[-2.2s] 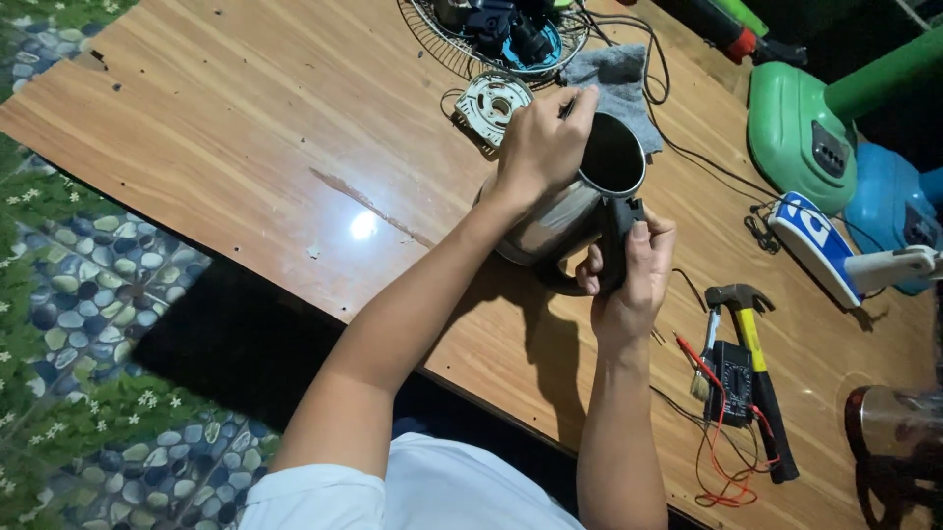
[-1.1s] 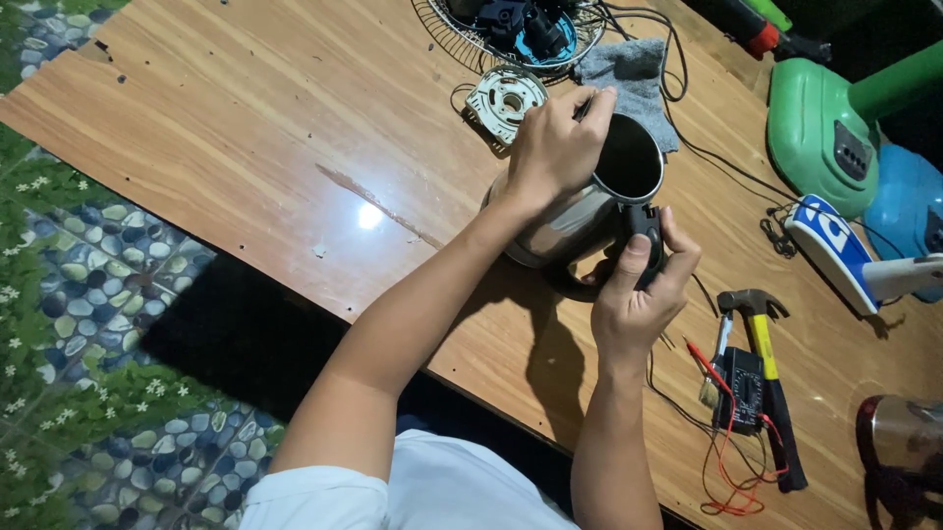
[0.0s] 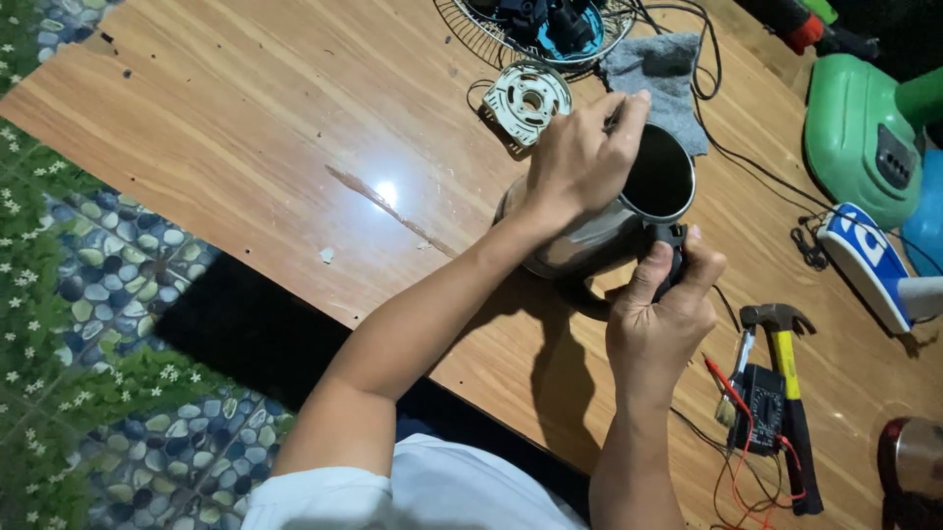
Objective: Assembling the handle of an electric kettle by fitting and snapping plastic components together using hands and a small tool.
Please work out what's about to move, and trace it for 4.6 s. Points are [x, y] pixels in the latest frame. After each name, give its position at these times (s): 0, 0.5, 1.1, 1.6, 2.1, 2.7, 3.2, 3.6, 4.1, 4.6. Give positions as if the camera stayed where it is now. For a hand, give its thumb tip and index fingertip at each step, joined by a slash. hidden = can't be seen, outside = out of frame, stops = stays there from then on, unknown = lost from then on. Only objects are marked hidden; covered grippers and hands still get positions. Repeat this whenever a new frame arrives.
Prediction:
steel electric kettle with black handle: [609, 225] [612, 225] [610, 231] [605, 215] [582, 208] [576, 214] [577, 210] [586, 214] [658, 284] [660, 272]
small clear-handled screwdriver: hidden hidden hidden hidden hidden hidden hidden [643, 314] [652, 321] [851, 363]
left hand: [639, 98]/[637, 126] [638, 98]/[639, 124] [639, 106]/[638, 129] [592, 245]/[585, 217] [657, 308]/[614, 251] [655, 319]/[629, 281] [635, 303]/[620, 296] [661, 291]/[633, 306] [722, 211]/[707, 296] [735, 149]/[746, 224]
right hand: [664, 249]/[683, 239] [668, 245]/[696, 245] [684, 248]/[689, 241] [672, 255]/[675, 240] [669, 236]/[668, 227] [649, 254]/[677, 219] [638, 266]/[671, 226] [648, 339]/[672, 318] [642, 313]/[645, 291] [857, 348]/outside

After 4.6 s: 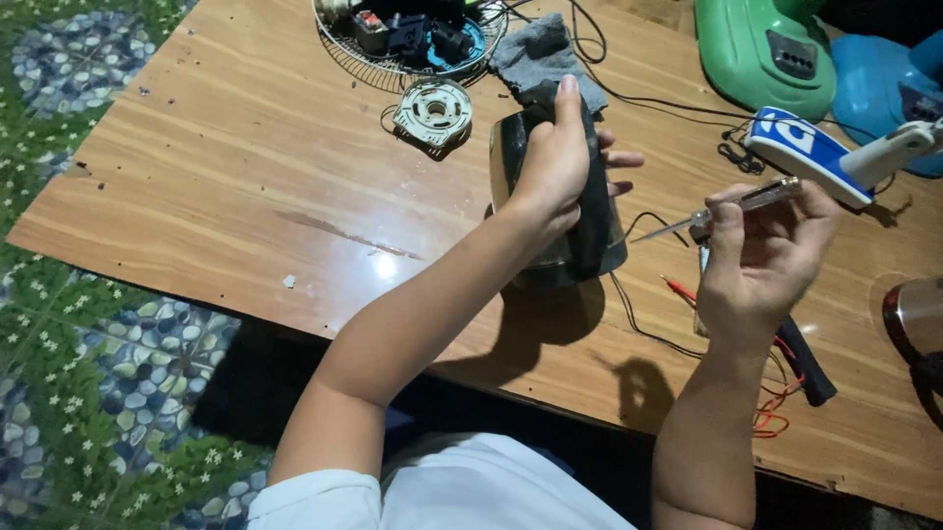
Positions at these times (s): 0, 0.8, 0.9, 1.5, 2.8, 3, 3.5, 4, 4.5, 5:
steel electric kettle with black handle: [557, 199] [549, 180] [550, 181] [546, 182] stops
small clear-handled screwdriver: [718, 213] [664, 219] [668, 219] [655, 214] [623, 203] [616, 200] [648, 183] [613, 191] [629, 193] [628, 191]
left hand: [564, 79]/[609, 137] [548, 59]/[599, 105] [549, 57]/[598, 102] [543, 58]/[593, 100] [539, 54]/[588, 111] [538, 50]/[590, 108] [529, 47]/[585, 105] [533, 56]/[587, 110] [542, 43]/[593, 105] [539, 45]/[589, 107]
right hand: [726, 202]/[783, 179] [660, 216]/[724, 197] [666, 217]/[731, 203] [654, 217]/[679, 171] [640, 205]/[638, 189] [624, 198]/[641, 191] [613, 193]/[615, 182] [645, 122]/[629, 183] [649, 200]/[649, 175] [653, 207]/[638, 183]

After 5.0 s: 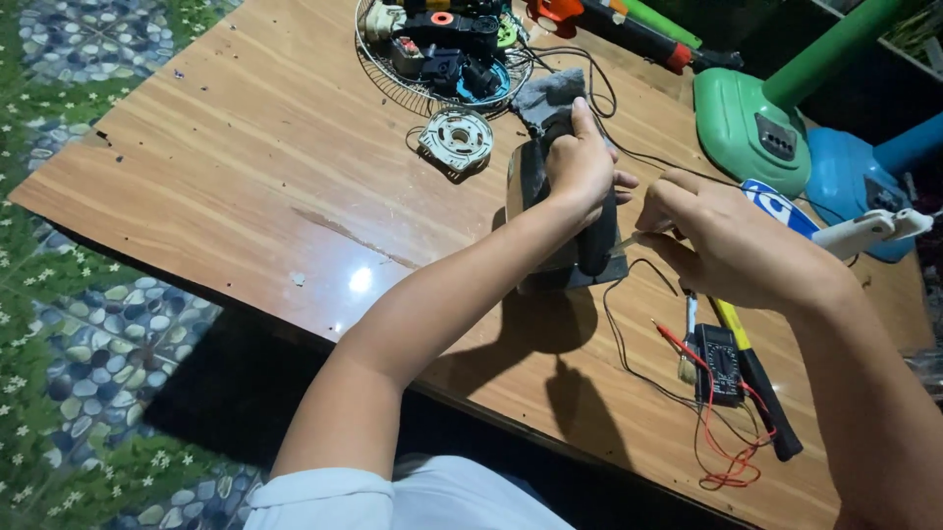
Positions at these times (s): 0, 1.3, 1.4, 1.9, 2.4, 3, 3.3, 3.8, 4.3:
left hand: [576, 98]/[613, 158] [575, 97]/[612, 157] [574, 99]/[611, 157] [581, 96]/[617, 160] [577, 99]/[614, 159] [589, 102]/[620, 163] [591, 102]/[624, 163] [601, 96]/[629, 162] [607, 103]/[633, 167]
right hand: [665, 253]/[655, 229] [776, 172]/[734, 218] [755, 174]/[718, 221] [703, 170]/[679, 215] [678, 167]/[673, 215] [647, 234]/[667, 201] [648, 247]/[660, 230] [660, 245]/[677, 231] [663, 254]/[671, 229]

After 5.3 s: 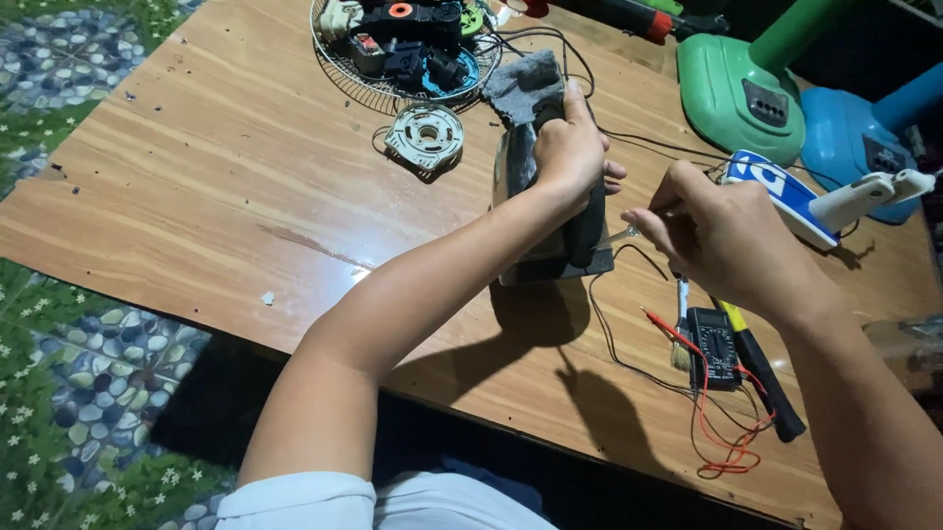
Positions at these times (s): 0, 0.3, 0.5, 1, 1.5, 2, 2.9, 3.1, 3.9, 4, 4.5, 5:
right hand: [635, 221]/[661, 207] [637, 205]/[667, 209] [643, 207]/[671, 208] [629, 226]/[658, 221] [637, 245]/[653, 225] [647, 249]/[648, 226] [626, 242]/[648, 223] [635, 247]/[659, 230] [644, 250]/[657, 228] [648, 253]/[651, 229] [644, 249]/[646, 233] [637, 246]/[648, 229]

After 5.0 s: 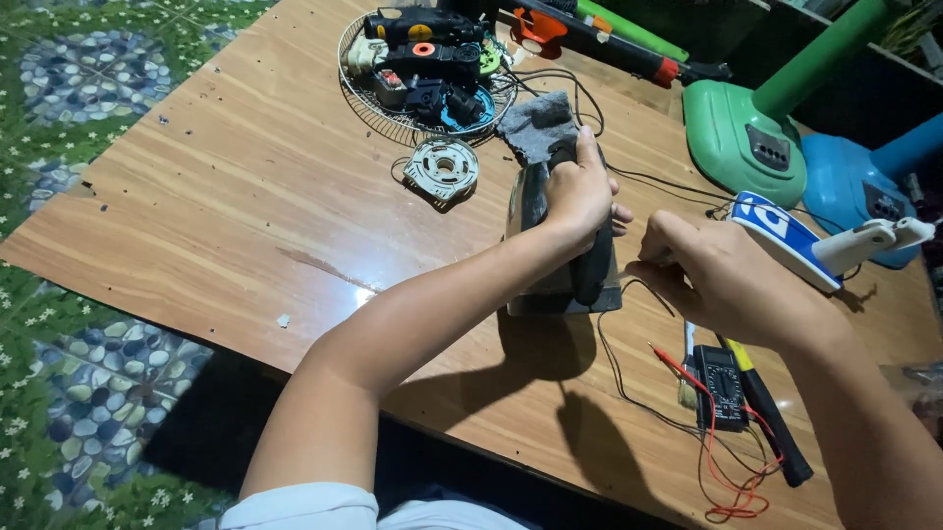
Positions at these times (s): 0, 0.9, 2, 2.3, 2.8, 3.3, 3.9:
small clear-handled screwdriver: [642, 266] [636, 276] [616, 275] [636, 269] [610, 275] [646, 255] [652, 255]
right hand: [643, 276]/[654, 260] [734, 224]/[697, 279] [673, 199]/[671, 259] [704, 200]/[677, 213] [673, 208]/[666, 270] [618, 235]/[655, 241] [631, 247]/[674, 240]

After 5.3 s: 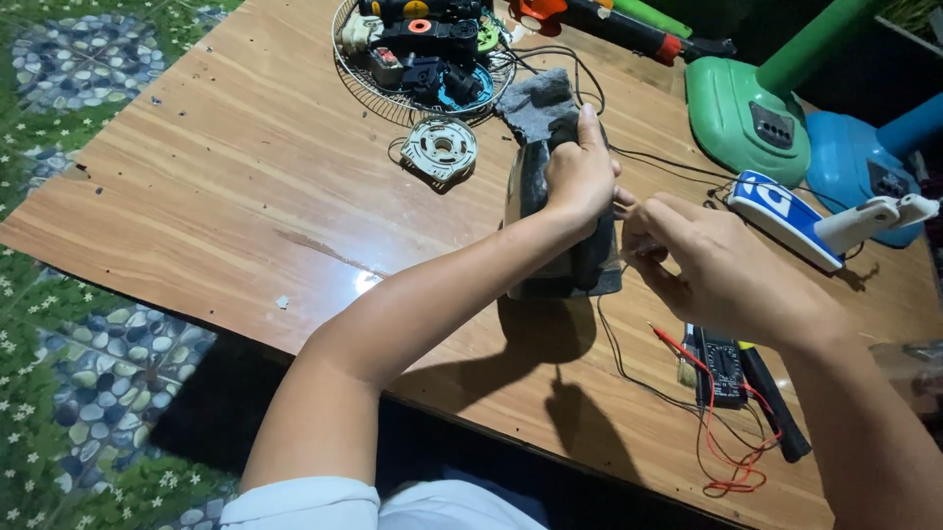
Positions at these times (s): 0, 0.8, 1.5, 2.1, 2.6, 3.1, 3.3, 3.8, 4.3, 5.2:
small clear-handled screwdriver: [638, 255] [641, 252] [637, 250] [658, 255] [653, 252] [650, 254] [650, 260] [651, 253] [649, 255] [647, 260]
right hand: [648, 270]/[631, 241] [648, 266]/[654, 247] [608, 267]/[608, 248] [648, 253]/[661, 245] [634, 246]/[658, 251] [643, 260]/[662, 245] [647, 273]/[650, 248] [643, 262]/[652, 248] [648, 264]/[653, 246] [658, 273]/[645, 255]

